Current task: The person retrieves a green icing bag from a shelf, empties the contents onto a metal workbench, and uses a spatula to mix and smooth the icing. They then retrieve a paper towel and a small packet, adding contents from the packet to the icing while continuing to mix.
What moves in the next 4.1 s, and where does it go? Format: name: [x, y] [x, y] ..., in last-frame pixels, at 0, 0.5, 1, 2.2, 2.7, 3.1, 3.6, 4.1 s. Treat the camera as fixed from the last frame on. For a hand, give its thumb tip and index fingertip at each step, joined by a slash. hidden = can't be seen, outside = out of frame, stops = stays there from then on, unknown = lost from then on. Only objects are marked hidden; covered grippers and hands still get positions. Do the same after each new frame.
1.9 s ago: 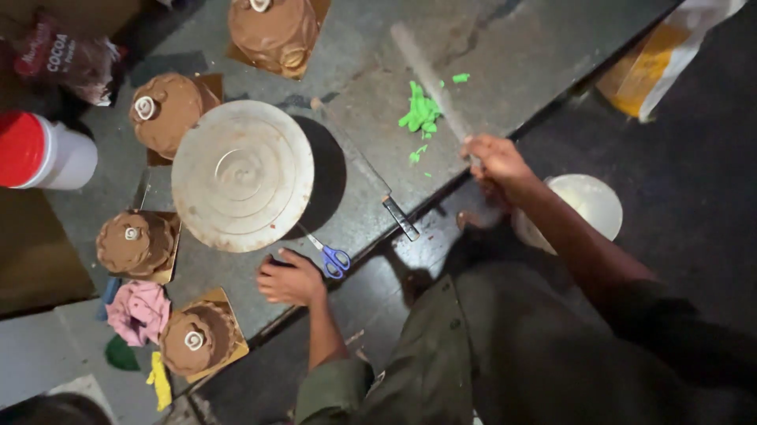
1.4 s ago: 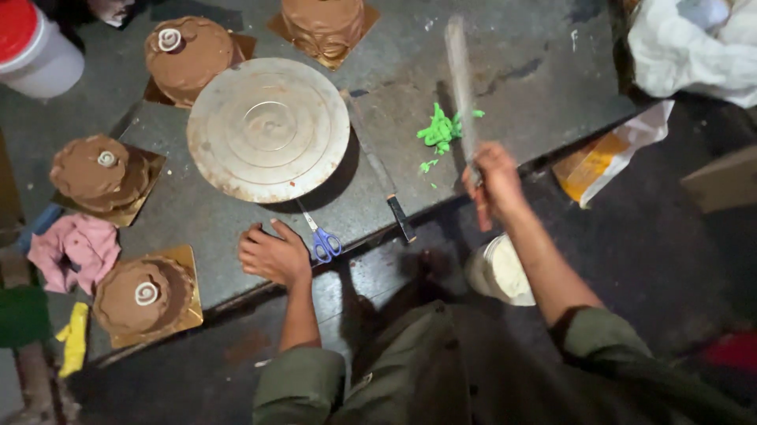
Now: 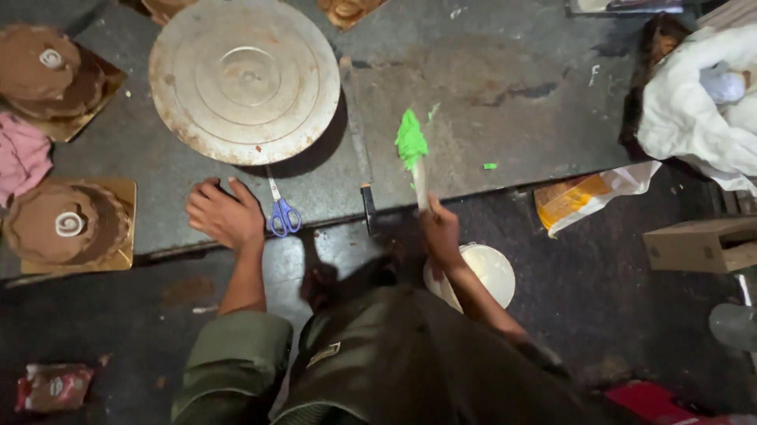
long metal spatula: [421, 187] [510, 140] [490, 176] [486, 170] [474, 159] [499, 155] [510, 161] [478, 149]
lump of green icing: [410, 139] [500, 96] [481, 136] [485, 134] [481, 124] [482, 126] [483, 134] [479, 125]
right hand: [426, 207]/[426, 191] [518, 194]/[515, 177] [487, 202]/[498, 183] [485, 183]/[487, 186] [492, 183]/[495, 181] [511, 169]/[513, 163] [505, 183]/[509, 176] [500, 184]/[496, 177]

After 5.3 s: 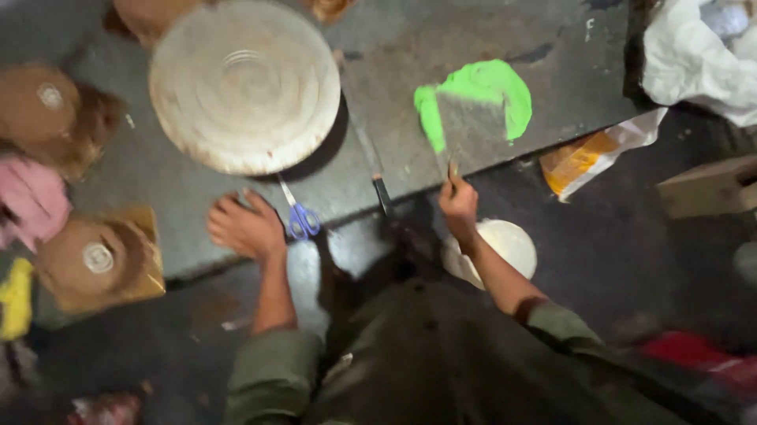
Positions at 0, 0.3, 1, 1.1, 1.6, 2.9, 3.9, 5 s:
long metal spatula: [442, 159] [494, 137] [485, 162] [470, 164] [486, 116] [515, 172] [557, 137] [517, 124]
lump of green icing: [485, 85] [496, 91] [493, 99] [492, 100] [498, 101] [505, 104] [507, 92] [491, 85]
right hand: [444, 182]/[448, 165] [514, 162]/[514, 146] [485, 184]/[491, 184] [475, 191]/[479, 191] [483, 148]/[484, 139] [510, 209]/[514, 197] [550, 178]/[558, 161] [535, 142]/[532, 124]

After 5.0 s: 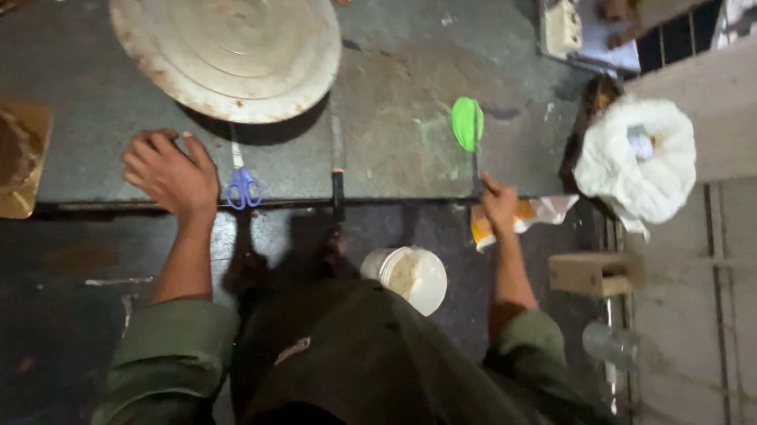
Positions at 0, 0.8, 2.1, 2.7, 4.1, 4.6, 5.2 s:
long metal spatula: [477, 165] [440, 189] [471, 172] [459, 163] [451, 177] [422, 184] [405, 185]
lump of green icing: [466, 123] [423, 147] [452, 138] [457, 139] [476, 141] [467, 140] [472, 152]
right hand: [487, 187]/[489, 171] [448, 215]/[449, 198] [467, 196]/[465, 187] [469, 190]/[467, 176] [447, 216]/[449, 203] [437, 205]/[441, 199] [428, 209]/[427, 191]

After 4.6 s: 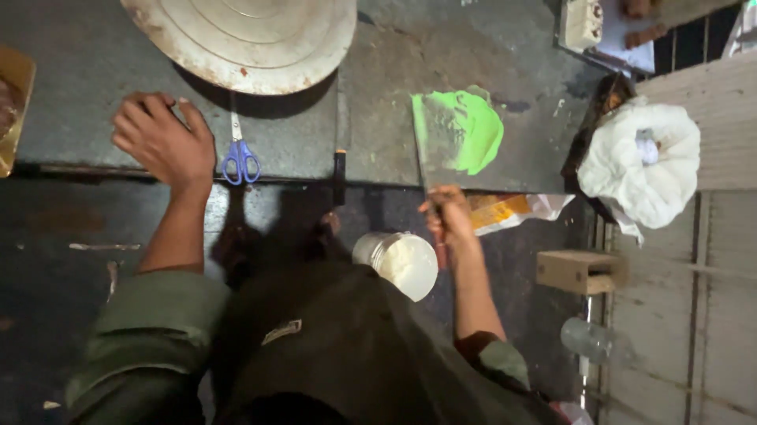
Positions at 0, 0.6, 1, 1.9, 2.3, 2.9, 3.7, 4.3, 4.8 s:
long metal spatula: [423, 171] [407, 171] [450, 180] [469, 147] [440, 166] [513, 167] [438, 171] [496, 182] [422, 169]
lump of green icing: [474, 130] [479, 142] [480, 137] [482, 123] [481, 131] [481, 131] [432, 123] [474, 134] [432, 133]
right hand: [438, 194]/[442, 188] [428, 198]/[429, 179] [444, 216]/[446, 200] [463, 184]/[473, 164] [439, 200]/[442, 193] [501, 195]/[508, 186] [442, 196]/[447, 173] [487, 211]/[495, 196] [414, 198]/[420, 187]

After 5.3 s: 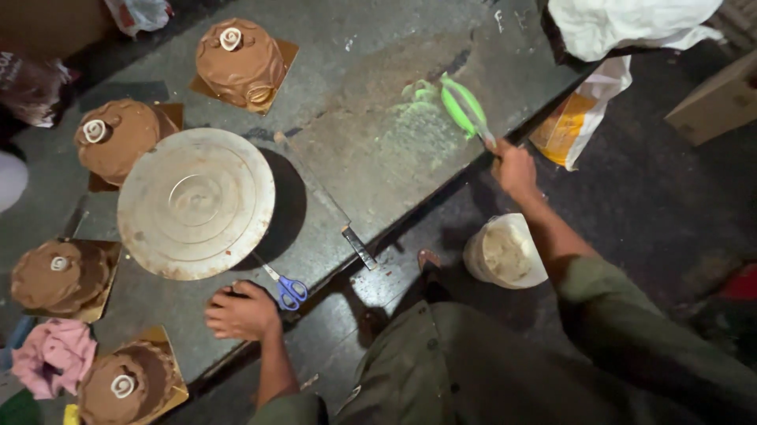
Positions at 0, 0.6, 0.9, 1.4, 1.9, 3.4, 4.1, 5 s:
long metal spatula: [483, 130] [436, 178] [464, 158] [461, 146] [453, 130] [495, 140] [432, 195] [455, 187]
lump of green icing: [462, 107] [459, 112] [459, 112] [459, 112] [454, 114] [465, 112] [403, 168] [436, 145]
left hand: [242, 288]/[232, 297] [238, 288]/[231, 299] [240, 289]/[232, 298] [240, 290]/[232, 298] [241, 296]/[234, 300] [244, 296]/[236, 299] [239, 287]/[230, 298] [296, 393]/[279, 400]
right hand: [498, 156]/[492, 140] [458, 202]/[450, 185] [484, 185]/[482, 167] [472, 172]/[474, 161] [462, 149]/[464, 139] [508, 160]/[508, 149] [451, 210]/[440, 192] [453, 139]/[458, 120]

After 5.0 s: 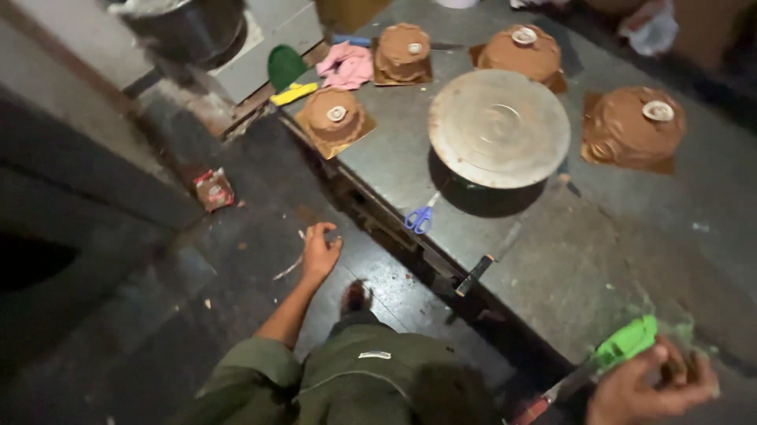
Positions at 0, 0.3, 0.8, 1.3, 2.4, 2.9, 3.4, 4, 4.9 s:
left hand: [338, 239]/[331, 226] [334, 226]/[329, 213] [242, 205]/[246, 199] [160, 175]/[158, 174] outside outside outside outside outside
right hand: [653, 361]/[683, 364] [502, 224]/[520, 216] [307, 150]/[313, 138] [180, 65]/[180, 55] outside outside outside outside outside

